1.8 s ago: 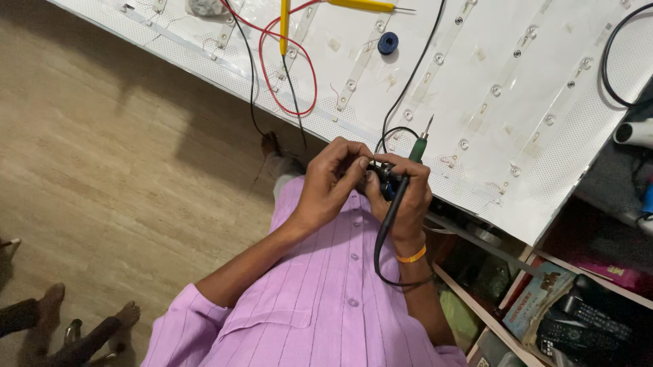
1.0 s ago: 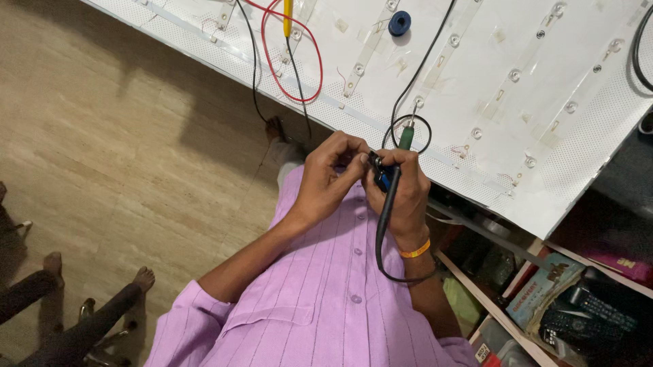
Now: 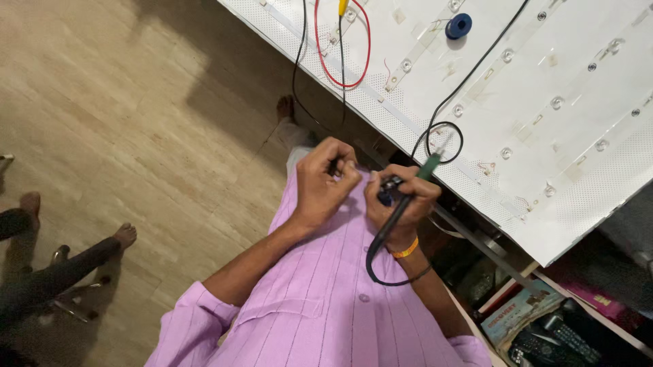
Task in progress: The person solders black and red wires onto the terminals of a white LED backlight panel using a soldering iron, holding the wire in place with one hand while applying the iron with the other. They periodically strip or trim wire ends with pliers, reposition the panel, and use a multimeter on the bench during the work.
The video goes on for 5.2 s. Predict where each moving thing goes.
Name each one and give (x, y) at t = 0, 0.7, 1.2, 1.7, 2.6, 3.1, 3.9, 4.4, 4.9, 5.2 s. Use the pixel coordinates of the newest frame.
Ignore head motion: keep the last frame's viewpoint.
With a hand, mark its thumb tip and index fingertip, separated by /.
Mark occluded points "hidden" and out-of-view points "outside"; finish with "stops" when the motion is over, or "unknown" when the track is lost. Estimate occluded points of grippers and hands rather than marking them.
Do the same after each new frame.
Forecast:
soldering iron with green and black handle: (416, 185) (417, 170) (419, 176) (416, 176) (451, 162) (437, 162) (428, 160) (424, 182) (437, 201) (441, 187)
blue-handled cutting pliers: (389, 191) (391, 180) (392, 182) (391, 185) (421, 181) (409, 177) (402, 174) (394, 183) (406, 191) (411, 184)
short thin red wire: (353, 166) (359, 145) (378, 147) (383, 150) (419, 151) (402, 156) (397, 157) (382, 172) (385, 170) (389, 163)
left hand: (350, 165)/(345, 162) (353, 141)/(357, 134) (370, 140)/(373, 140) (377, 145)/(381, 147) (406, 170)/(411, 150) (396, 158)/(398, 149) (391, 159)/(391, 150) (371, 165)/(371, 161) (382, 166)/(377, 161) (388, 160)/(388, 152)
right hand: (367, 174)/(404, 183) (368, 174)/(407, 171) (365, 167)/(405, 175) (369, 167)/(405, 179) (416, 157)/(448, 147) (392, 163)/(426, 159) (385, 156)/(416, 157) (369, 173)/(413, 181) (379, 179)/(425, 198) (389, 166)/(431, 184)

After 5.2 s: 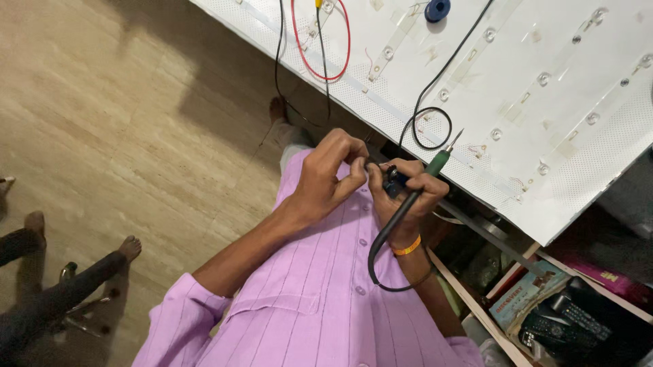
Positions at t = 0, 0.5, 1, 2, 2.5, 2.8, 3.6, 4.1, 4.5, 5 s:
soldering iron with green and black handle: (422, 182) (407, 173) (406, 163) (404, 164) (430, 186) (425, 167) (398, 172) (393, 176) (431, 178) (487, 106)
blue-handled cutting pliers: (393, 181) (380, 177) (380, 174) (383, 174) (403, 188) (397, 183) (375, 182) (373, 185) (403, 182) (448, 122)
short thin red wire: (366, 161) (369, 161) (359, 156) (371, 156) (327, 145) (348, 149) (369, 166) (365, 172) (332, 142) (328, 132)
left hand: (365, 158)/(364, 150) (362, 163)/(363, 155) (349, 154)/(357, 151) (364, 158)/(366, 149) (334, 145)/(327, 144) (347, 151)/(341, 150) (363, 170)/(364, 160) (361, 175)/(360, 166) (331, 148)/(328, 141) (326, 133)/(326, 133)
right hand: (369, 165)/(412, 179) (361, 167)/(399, 171) (356, 164)/(395, 161) (361, 166)/(395, 161) (371, 169)/(410, 179) (374, 164)/(412, 164) (355, 171)/(387, 172) (355, 172)/(384, 175) (379, 164)/(422, 176) (439, 89)/(474, 103)

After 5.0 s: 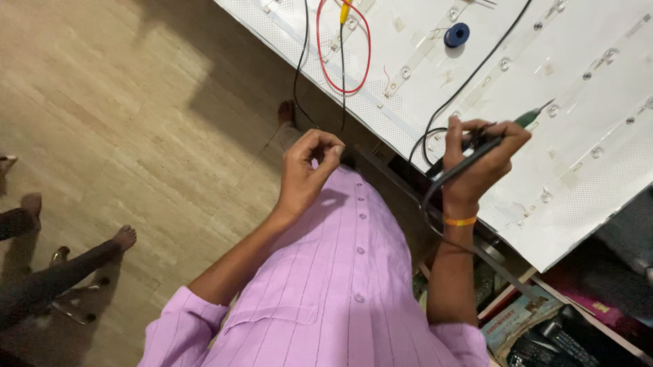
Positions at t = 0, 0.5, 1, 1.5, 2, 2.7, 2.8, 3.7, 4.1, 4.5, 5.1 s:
soldering iron with green and black handle: (500, 139) (500, 77) (467, 87) (455, 76) (446, 73) (443, 71) (442, 72) (444, 70) (445, 73) (443, 71) (449, 75)
blue-handled cutting pliers: (459, 149) (476, 92) (481, 98) stops
short thin red wire: (341, 148) (364, 97) (422, 6) outside (444, 10) stops
left hand: (339, 148)/(339, 148) (359, 99)/(360, 94) (418, 9)/outside (433, 3)/outside (440, 11)/(438, 5) (439, 10)/(437, 9) stops
right hand: (454, 116)/(487, 134) (460, 72)/(488, 70) (450, 82)/(458, 71) (452, 61)/(465, 50) (436, 64)/(454, 52) (434, 64)/(447, 46) (433, 63)/(446, 46) (433, 62)/(448, 46) (436, 64)/(452, 49) (432, 62)/(448, 48) (441, 67)/(457, 52)

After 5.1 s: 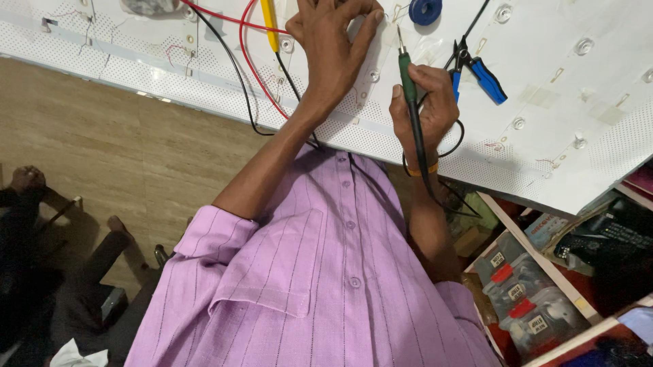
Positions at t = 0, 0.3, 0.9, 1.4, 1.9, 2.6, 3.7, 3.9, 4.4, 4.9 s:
soldering iron with green and black handle: (410, 97) (472, 183) (437, 232) (388, 186) (382, 179) (374, 174) (363, 178) (359, 175) (359, 170) (358, 169)
short thin red wire: (386, 15) (371, 28) (358, 103) (360, 112) (355, 107) (341, 101) hidden hidden hidden hidden
left hand: (376, 16)/(371, 8) (366, 30)/(360, 23) (352, 105)/(354, 99) (353, 115)/(355, 108) (349, 109)/(349, 102) (331, 104)/(337, 94) (344, 106)/(351, 102) (346, 106)/(350, 103) (343, 109)/(353, 103) (350, 109)/(355, 104)
right hand: (399, 85)/(414, 68) (467, 172)/(489, 162) (443, 219)/(451, 214) (382, 172)/(391, 165) (374, 167)/(382, 160) (366, 165)/(375, 157) (353, 163)/(368, 159) (352, 158)/(362, 157) (351, 155)/(361, 151) (350, 153)/(359, 148)

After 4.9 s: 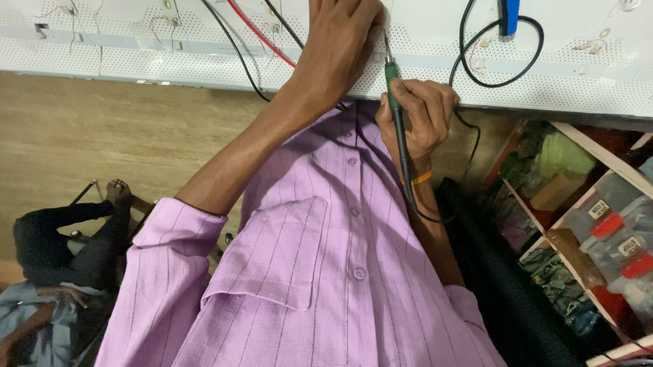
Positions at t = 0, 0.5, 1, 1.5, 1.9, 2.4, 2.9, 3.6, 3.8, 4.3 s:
soldering iron with green and black handle: (396, 109) (397, 106) (400, 107) (398, 107) (406, 112) (414, 125) (462, 92) (431, 80) (429, 90) (372, 48)
left hand: (374, 30)/(378, 19) (375, 25)/(378, 18) (375, 25)/(379, 14) (375, 27)/(379, 16) (373, 27)/(377, 18) (365, 38)/(372, 1) (297, 139)/(301, 125) (262, 157)/(262, 148) (206, 146)/(202, 137) outside
right hand: (384, 91)/(393, 81) (384, 88)/(392, 79) (386, 90)/(394, 78) (385, 91)/(391, 80) (393, 97)/(402, 90) (400, 108)/(415, 100) (450, 71)/(473, 50) (406, 69)/(418, 37) (406, 79)/(415, 48) (359, 54)/(383, 18)

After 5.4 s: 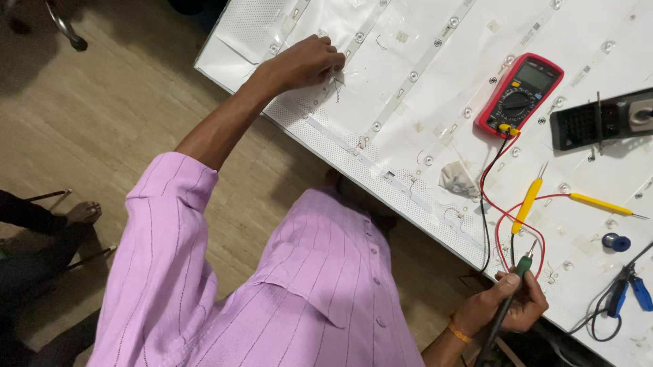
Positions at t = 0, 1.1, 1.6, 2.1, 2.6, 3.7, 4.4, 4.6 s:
soldering iron with green and black handle: (511, 291) (490, 289) (493, 310) (526, 355) outside outside outside outside
short thin black wire: (338, 84) hidden (317, 67) (397, 116) (563, 266) outside stops
right hand: (513, 277)/(523, 278) (494, 274)/(504, 276) (500, 297)/(511, 298) (531, 347)/(541, 348) outside outside outside outside

